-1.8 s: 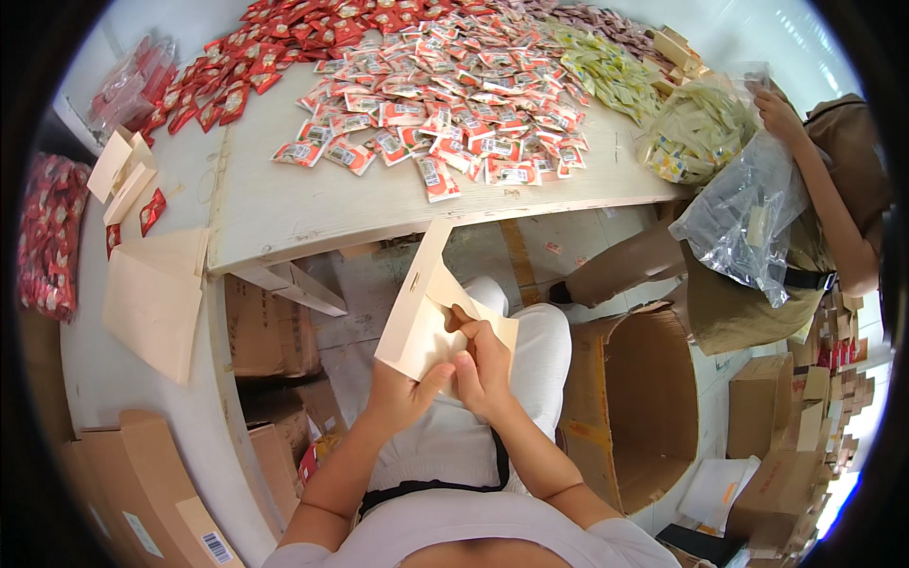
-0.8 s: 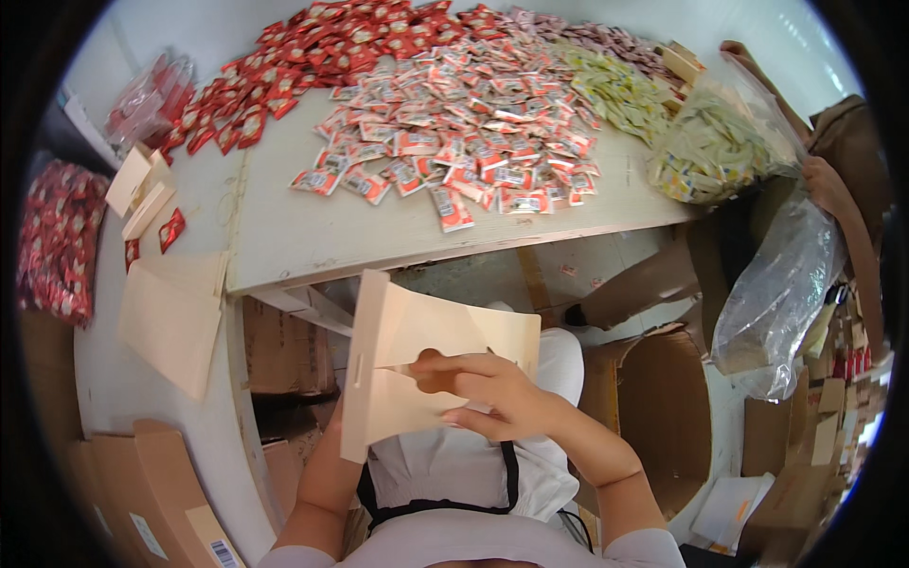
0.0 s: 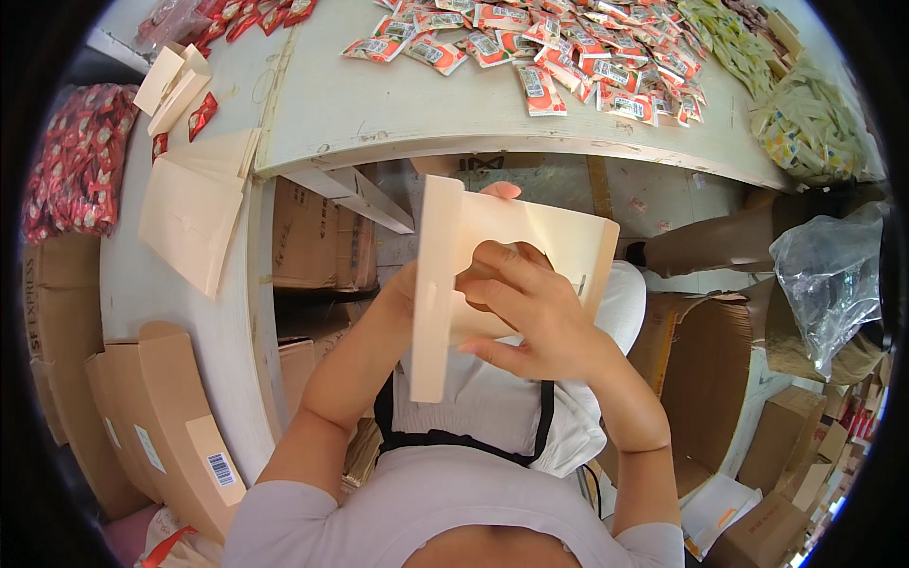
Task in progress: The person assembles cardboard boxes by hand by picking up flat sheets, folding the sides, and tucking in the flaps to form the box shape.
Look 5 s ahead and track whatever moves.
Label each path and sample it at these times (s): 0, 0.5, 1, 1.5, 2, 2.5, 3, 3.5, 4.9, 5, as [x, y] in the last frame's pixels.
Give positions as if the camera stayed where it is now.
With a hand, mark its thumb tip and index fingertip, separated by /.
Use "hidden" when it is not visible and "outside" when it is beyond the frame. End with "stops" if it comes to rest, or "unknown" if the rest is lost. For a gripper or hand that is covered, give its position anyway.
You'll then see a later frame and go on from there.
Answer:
cream cardboard box: [497, 270] [501, 269] [484, 264] [496, 280] [492, 307] [491, 279] [499, 285] [516, 297] [500, 299] [514, 314]
left hand: [444, 221]/[515, 191] [433, 218]/[509, 193] [413, 278]/[456, 193] [425, 281]/[457, 236] [424, 277]/[491, 244] [443, 304]/[467, 222] [458, 296]/[460, 234] [512, 391]/[496, 215] [507, 319]/[486, 248] [496, 322]/[493, 264]
right hand: [476, 345]/[467, 295] [485, 340]/[492, 308] [483, 318]/[475, 287] [485, 338]/[476, 314] [461, 380]/[449, 326] [486, 343]/[481, 293] [556, 316]/[623, 246] [540, 276]/[598, 199] [534, 320]/[525, 293] [529, 322]/[522, 306]

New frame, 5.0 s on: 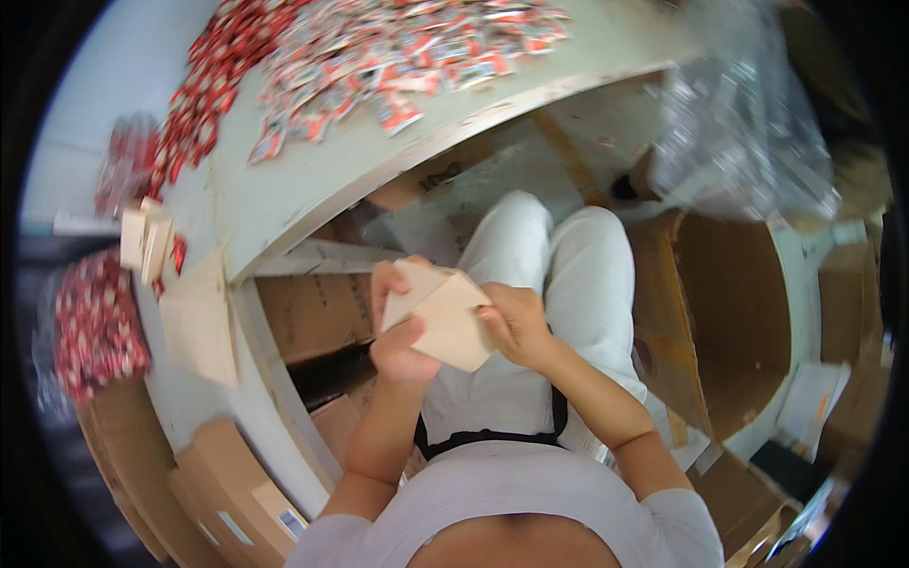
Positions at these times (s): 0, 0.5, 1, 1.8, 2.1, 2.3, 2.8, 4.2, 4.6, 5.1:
cream cardboard box: [443, 314] [492, 310] [634, 311] [659, 357] [668, 351] [731, 322] hidden hidden hidden hidden
cream cardboard box: [199, 322] [199, 322] [199, 322] [199, 322] [199, 322] [199, 322] [199, 322] [417, 213] [370, 203] [363, 222]
left hand: [416, 330]/[395, 283] [438, 303]/[440, 244] [610, 304]/[620, 238] [654, 361]/[662, 297] [664, 343]/[655, 294] [643, 316]/[635, 278] [268, 328]/[252, 319] [409, 349]/[387, 362] [393, 313]/[345, 285] [428, 316]/[421, 303]
right hand: [469, 314]/[463, 301] [533, 320]/[542, 271] [644, 345]/[655, 305] [691, 339]/[685, 332] [697, 339]/[694, 329] [735, 342]/[736, 337] [698, 291]/[712, 287] [463, 363]/[470, 245] [451, 300]/[491, 208] [449, 303]/[464, 254]

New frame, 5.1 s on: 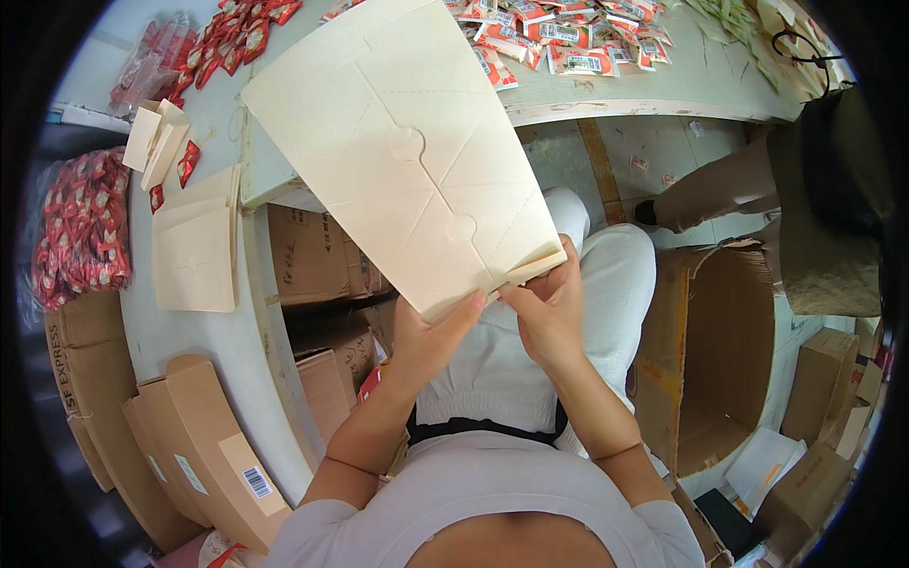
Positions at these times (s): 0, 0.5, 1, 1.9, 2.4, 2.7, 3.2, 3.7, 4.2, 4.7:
cream cardboard box: [419, 170] [422, 160] [428, 154] [419, 147] [424, 156] [429, 200] [584, 221] [593, 153] [589, 166] [595, 186]
left hand: [478, 291]/[472, 275] [476, 276]/[471, 266] [476, 263]/[472, 255] [474, 268]/[467, 249] [480, 261]/[479, 252] [517, 293]/[520, 299] [389, 214]/[427, 200] [497, 223]/[508, 213] [542, 284]/[543, 257] [553, 303]/[541, 250]
right hand: [502, 284]/[528, 237] [503, 274]/[532, 227] [501, 257]/[534, 213] [498, 255]/[533, 210] [533, 222]/[523, 210] [559, 219]/[538, 221] [695, 212]/[667, 204] [625, 312]/[683, 237] [576, 290]/[597, 291] [573, 320]/[597, 308]

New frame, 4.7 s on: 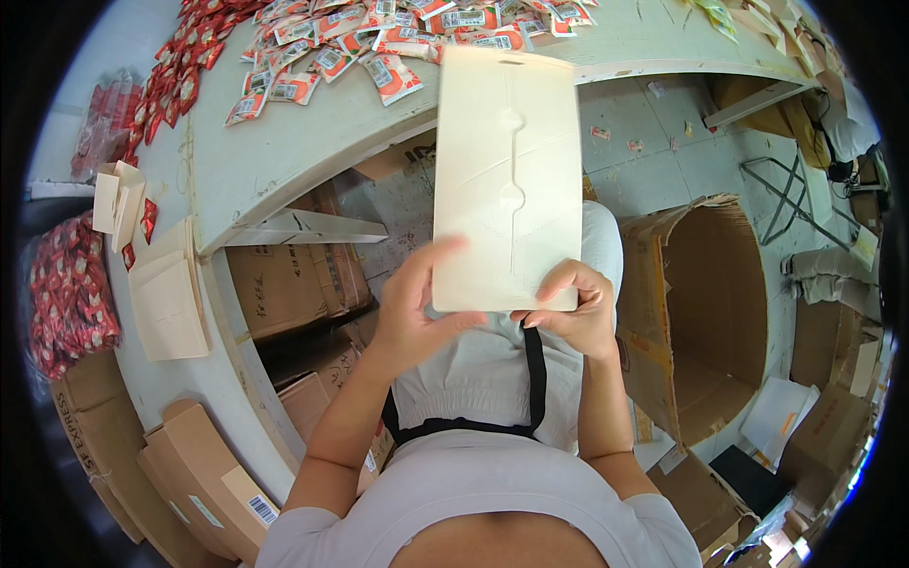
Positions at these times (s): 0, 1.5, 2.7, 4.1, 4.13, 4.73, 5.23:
cream cardboard box: [508, 177] [466, 185] [500, 270] [538, 230] [538, 230] [504, 257] [503, 260]
left hand: [490, 307]/[469, 254] [504, 286]/[499, 254] [498, 284]/[513, 274] [526, 293]/[509, 287] [526, 293]/[509, 285] [517, 328]/[516, 235] [486, 338]/[479, 216]
right hand: [522, 318]/[546, 301] [534, 285]/[532, 264] [497, 294]/[565, 205] [528, 279]/[529, 253] [528, 279]/[529, 255] [511, 272]/[518, 267] [497, 319]/[494, 276]

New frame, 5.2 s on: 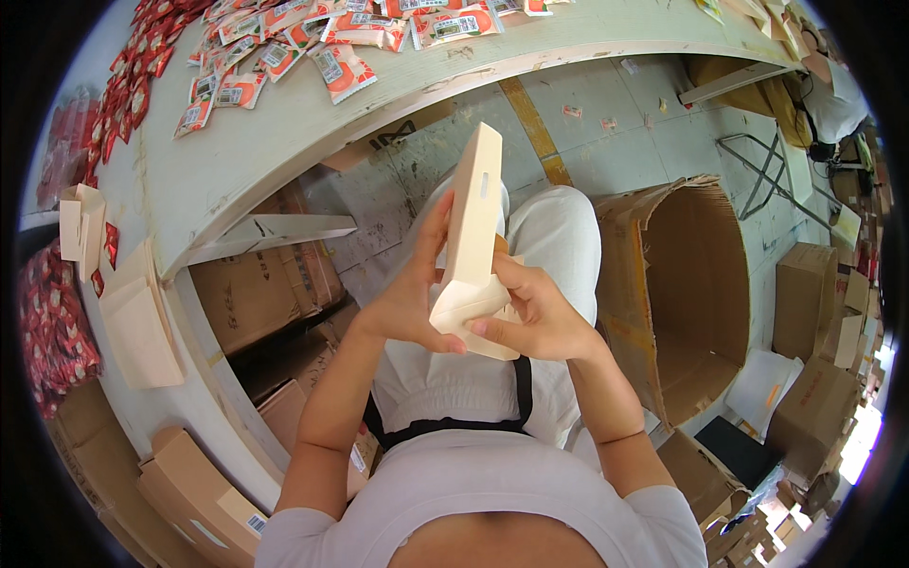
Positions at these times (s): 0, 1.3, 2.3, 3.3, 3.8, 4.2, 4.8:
cream cardboard box: [476, 263] [440, 278] [455, 263] [436, 299] [447, 254] [487, 277] [474, 230]
left hand: [463, 350]/[448, 213] [414, 226]/[454, 189] [399, 312]/[437, 196] [377, 238]/[459, 224] [474, 334]/[381, 201] [509, 358]/[442, 243] [511, 295]/[406, 190]
right hand: [473, 328]/[467, 281] [442, 358]/[431, 306] [443, 352]/[420, 300] [451, 373]/[431, 354] [557, 341]/[556, 286] [523, 323]/[513, 309] [556, 300]/[622, 240]

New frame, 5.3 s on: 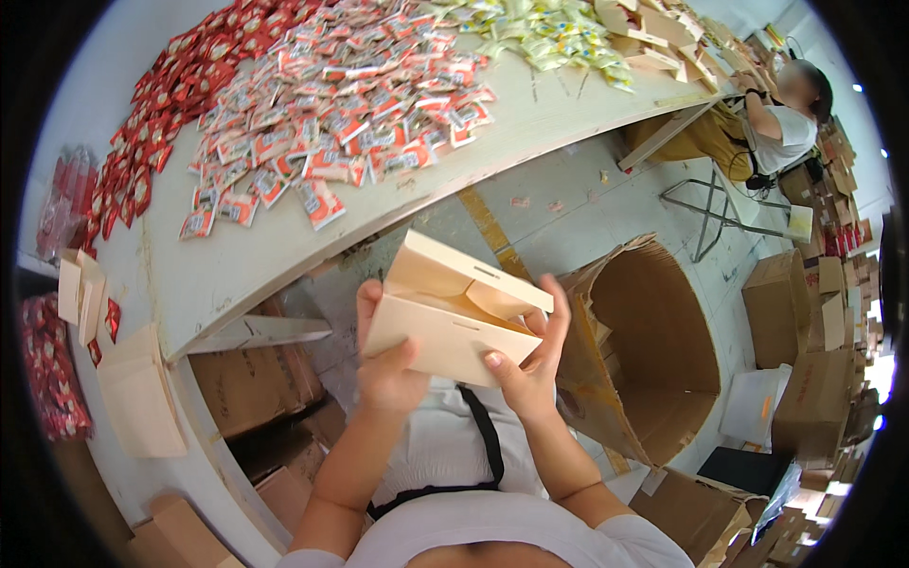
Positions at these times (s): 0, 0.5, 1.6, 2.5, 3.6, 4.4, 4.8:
cream cardboard box: [452, 312] [462, 351] [559, 386] hidden hidden hidden hidden
cream cardboard box: [139, 399] [139, 399] [139, 399] [139, 399] [450, 285] [421, 234] [410, 254]
left hand: [404, 340]/[379, 286] [421, 322]/[428, 325] [549, 341]/[542, 363] [170, 403]/[133, 398] [429, 414]/[434, 423] [465, 353]/[458, 332] [467, 352]/[461, 335]
right hand: [484, 354]/[556, 278] [514, 336]/[505, 324] [601, 378]/[584, 383] [575, 348]/[592, 330] [482, 446]/[512, 370] [488, 349]/[501, 308] [495, 350]/[488, 332]

